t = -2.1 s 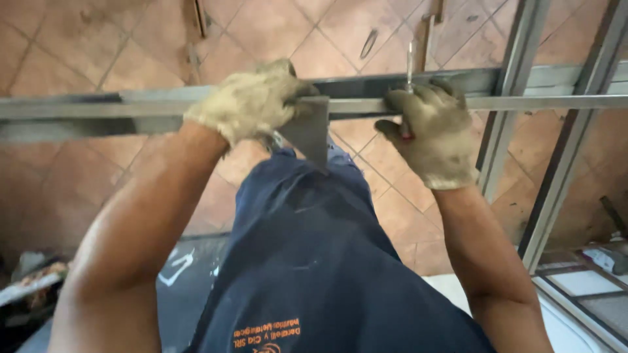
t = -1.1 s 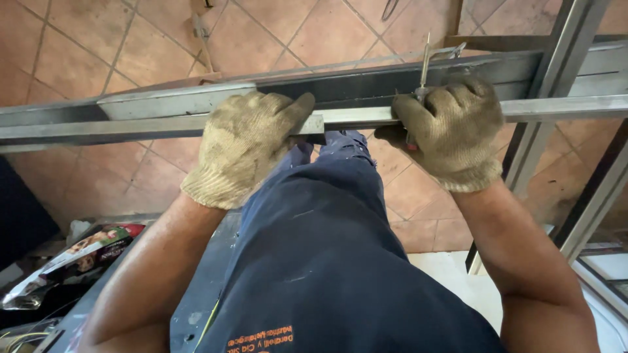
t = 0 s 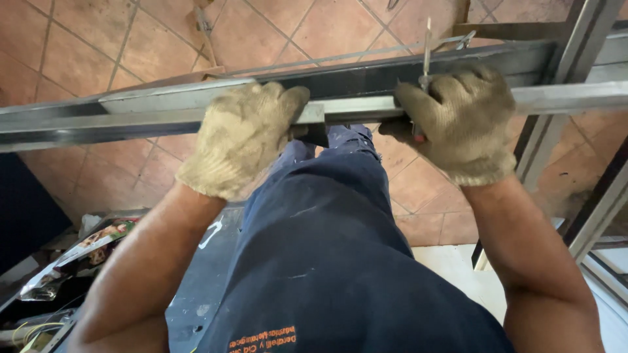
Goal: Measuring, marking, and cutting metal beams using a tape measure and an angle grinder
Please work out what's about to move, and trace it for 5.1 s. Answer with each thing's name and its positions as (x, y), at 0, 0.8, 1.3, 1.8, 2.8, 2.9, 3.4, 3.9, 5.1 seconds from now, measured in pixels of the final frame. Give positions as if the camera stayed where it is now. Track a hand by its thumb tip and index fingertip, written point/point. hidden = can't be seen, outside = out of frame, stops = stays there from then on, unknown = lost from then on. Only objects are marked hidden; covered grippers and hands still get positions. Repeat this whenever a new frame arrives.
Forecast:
long steel beam: (343, 110) (343, 100) (345, 99) (345, 101) (337, 123) (334, 123) (335, 104) (341, 103) (343, 105)
triangular metal square: (309, 122) (307, 122) (310, 119) (311, 123) (292, 132) (290, 134) (297, 142) (311, 121) (313, 123)
metal scriber with red end: (424, 83) (356, 142) (380, 180) (379, 177) (403, 87) (404, 85) (428, 77) stops
left hand: (297, 131)/(293, 112) (301, 107)/(296, 90) (303, 108)/(296, 91) (305, 106)/(295, 89) (284, 131)/(267, 119) (283, 142)/(266, 133) (289, 148)/(279, 130) (289, 108)/(294, 111) (301, 127)/(305, 103)
right hand: (380, 108)/(404, 100) (356, 155)/(345, 160) (374, 168)/(368, 170) (360, 170)/(364, 169) (392, 126)/(402, 103) (393, 127)/(403, 103) (406, 97)/(412, 86) (428, 88)/(415, 89) (414, 85)/(414, 92)

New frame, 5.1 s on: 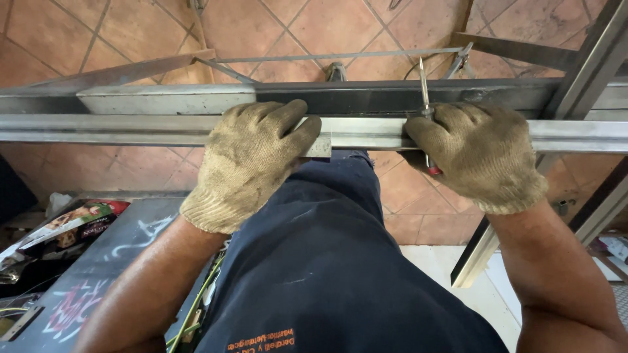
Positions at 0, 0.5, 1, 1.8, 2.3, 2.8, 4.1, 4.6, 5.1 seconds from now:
long steel beam: (345, 132) (350, 117) (351, 119) (357, 103) (356, 99) (360, 88) (477, 47) stops
triangular metal square: (314, 149) (313, 152) (315, 154) (314, 154) (311, 155) (312, 145) (328, 217) (416, 352) outside
metal scriber with red end: (428, 116) (428, 108) (428, 107) (405, 178) (370, 176) (424, 173) (447, 251) outside outside
left hand: (300, 151)/(308, 130) (306, 152)/(318, 114) (306, 159)/(312, 126) (310, 136)/(319, 106) (304, 132)/(318, 111) (309, 121)/(306, 109) (315, 194)/(323, 162) outside/(452, 340) outside
right hand: (416, 119)/(416, 126) (404, 129)/(415, 117) (417, 128)/(417, 120) (413, 181)/(408, 163) (375, 180)/(369, 171) (403, 177)/(404, 162) (399, 264)/(419, 242) outside outside

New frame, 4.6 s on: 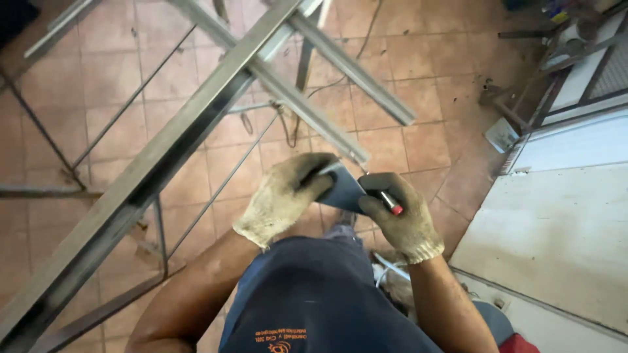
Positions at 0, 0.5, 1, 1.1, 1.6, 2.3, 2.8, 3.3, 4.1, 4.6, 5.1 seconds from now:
triangular metal square: (339, 187) (517, 108) outside outside outside outside outside hidden hidden hidden hidden
metal scriber with red end: (375, 186) (567, 106) outside outside outside outside hidden hidden hidden hidden hidden
left hand: (333, 170)/(330, 149) (475, 120)/(504, 92) outside outside outside outside (484, 86)/(461, 87) (343, 232)/(334, 224) outside outside outside
right hand: (362, 196)/(368, 177) (540, 102)/(535, 96) outside outside outside outside (506, 29)/(453, 25) (428, 214)/(331, 266) outside outside outside

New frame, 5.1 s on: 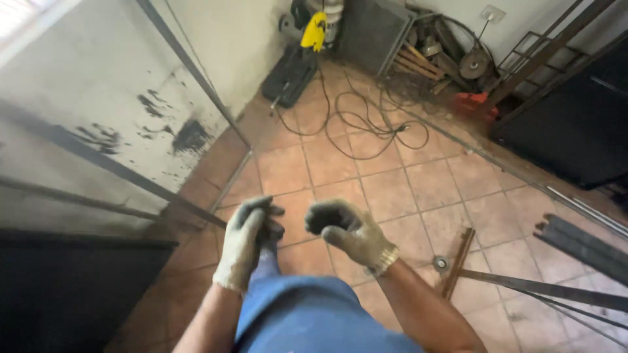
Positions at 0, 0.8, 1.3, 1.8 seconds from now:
left hand: (262, 212)/(269, 198) outside outside outside
right hand: (320, 233)/(311, 209) outside outside outside

